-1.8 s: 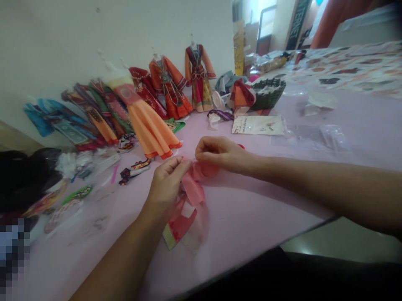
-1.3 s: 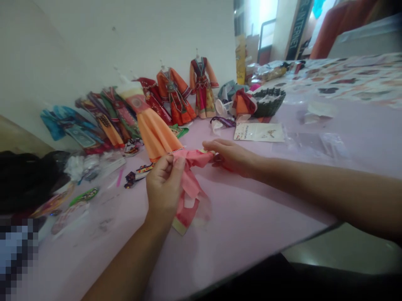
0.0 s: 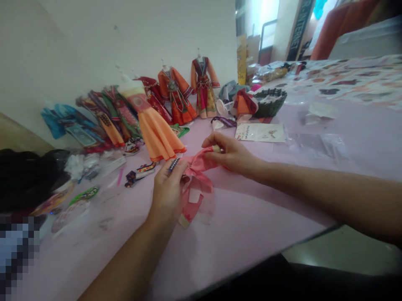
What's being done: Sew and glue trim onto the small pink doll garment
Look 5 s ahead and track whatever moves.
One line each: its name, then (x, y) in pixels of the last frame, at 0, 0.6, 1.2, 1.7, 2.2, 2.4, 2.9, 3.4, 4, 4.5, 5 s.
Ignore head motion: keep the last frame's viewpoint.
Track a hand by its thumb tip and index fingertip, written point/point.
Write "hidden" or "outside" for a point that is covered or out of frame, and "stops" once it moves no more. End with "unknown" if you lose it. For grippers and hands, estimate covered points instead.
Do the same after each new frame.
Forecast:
left hand: (192, 159)/(187, 163) (188, 158)/(182, 161) (191, 162)/(180, 166) (194, 166)/(181, 168) (194, 166)/(182, 172) (196, 161)/(187, 168) (203, 170)/(193, 167) (206, 165)/(196, 167) (203, 165)/(193, 166) stops
right hand: (206, 156)/(206, 149) (206, 151)/(213, 149) (206, 158)/(211, 154) (197, 159)/(211, 160) (202, 163)/(208, 154) (202, 163)/(209, 153) (199, 160)/(211, 154) (200, 159)/(209, 153) (200, 160)/(210, 153) (195, 160)/(210, 159) (194, 160)/(209, 156)

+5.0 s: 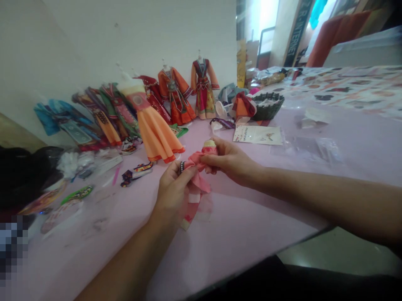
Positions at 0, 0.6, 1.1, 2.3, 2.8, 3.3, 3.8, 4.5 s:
left hand: (201, 164)/(192, 166) (197, 163)/(191, 169) (199, 169)/(191, 169) (207, 174)/(202, 170) (205, 173)/(199, 172) (208, 176)/(203, 174) (207, 176)/(203, 177) (210, 173)/(204, 174)
right hand: (194, 160)/(208, 156) (194, 161)/(210, 155) (197, 159)/(212, 155) (198, 162)/(211, 158) (198, 163)/(212, 159) (202, 165)/(212, 161) stops

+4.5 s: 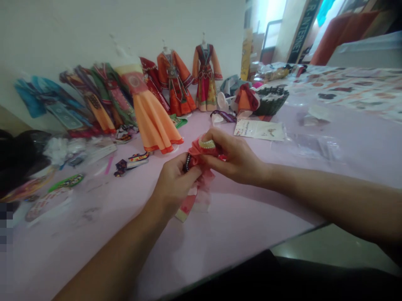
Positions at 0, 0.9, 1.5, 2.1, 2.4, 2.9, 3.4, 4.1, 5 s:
small pink doll garment: (201, 173) (200, 172) (199, 170) (196, 167) (196, 167) (195, 165) (199, 158) (197, 169) (190, 173)
left hand: (209, 165)/(204, 166) (203, 162)/(203, 173) (208, 170)/(204, 172) (205, 161)/(200, 164) (200, 159)/(195, 166) (196, 153)/(191, 166) (193, 153)/(197, 172) (192, 162)/(187, 165) (191, 168)/(184, 169)
right hand: (204, 158)/(210, 153) (201, 157)/(211, 152) (202, 153)/(215, 147) (195, 149)/(211, 146) (200, 141)/(211, 144) (203, 129)/(217, 140) (217, 116)/(220, 125) (219, 124)/(223, 122) (204, 178)/(194, 181)

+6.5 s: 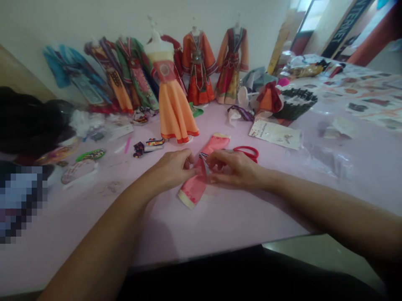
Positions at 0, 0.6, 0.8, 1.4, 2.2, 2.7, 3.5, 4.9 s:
small pink doll garment: (202, 170) (200, 167) (196, 165) (192, 166) (185, 169) (177, 169) stops
left hand: (198, 170)/(192, 167) (187, 174)/(185, 170) (181, 168)/(183, 162) (180, 165)/(175, 163) (172, 170)/(168, 166) (163, 167)/(164, 170) (164, 165)/(163, 169) (160, 173)/(164, 172)
right hand: (209, 177)/(208, 167) (220, 154)/(214, 152) (214, 159)/(216, 160) (212, 163)/(219, 167) (209, 168)/(204, 162) (193, 180)/(194, 182) (191, 181)/(195, 184) (198, 167)/(195, 172)

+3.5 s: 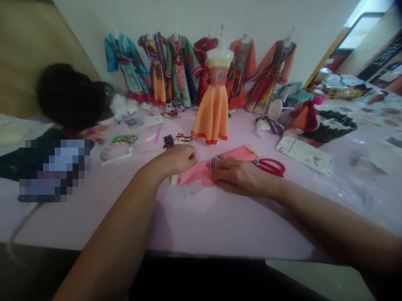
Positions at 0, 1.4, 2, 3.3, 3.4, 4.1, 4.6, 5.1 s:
left hand: (192, 160)/(190, 165) (187, 167)/(190, 167) (185, 167)/(190, 168) (192, 139)/(194, 142) (182, 135)/(188, 140) (109, 159)/(116, 164) (112, 160)/(119, 164) (109, 162)/(121, 164)
right hand: (218, 182)/(219, 185) (226, 170)/(222, 173) (222, 173)/(225, 178) (222, 175)/(212, 171) (222, 174)/(212, 170) (220, 167)/(212, 164) (143, 150)/(139, 150) (125, 145)/(129, 138)

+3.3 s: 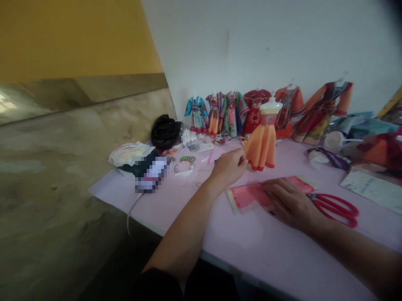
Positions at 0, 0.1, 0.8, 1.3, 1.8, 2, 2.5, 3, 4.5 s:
red-handled scissors: (328, 207) (328, 207) (328, 207) (328, 207) (328, 207) (328, 207) (328, 207) (328, 207) (352, 192)
short white strip: (185, 173) (185, 173) (188, 173) (189, 172) (190, 172) (189, 173) (188, 172) (188, 170) (264, 178)
left hand: (244, 162)/(245, 165) (237, 158)/(240, 162) (180, 170)/(183, 174) (181, 171)/(185, 174) (180, 172)/(186, 175) (181, 172)/(186, 175) (185, 173)/(183, 175) (187, 171)/(185, 171) (269, 179)/(261, 176)
right hand: (271, 198)/(261, 192) (271, 197)/(261, 191) (269, 190)/(261, 185) (203, 166)/(200, 166) (188, 161)/(191, 157) (188, 163)/(190, 158) unknown

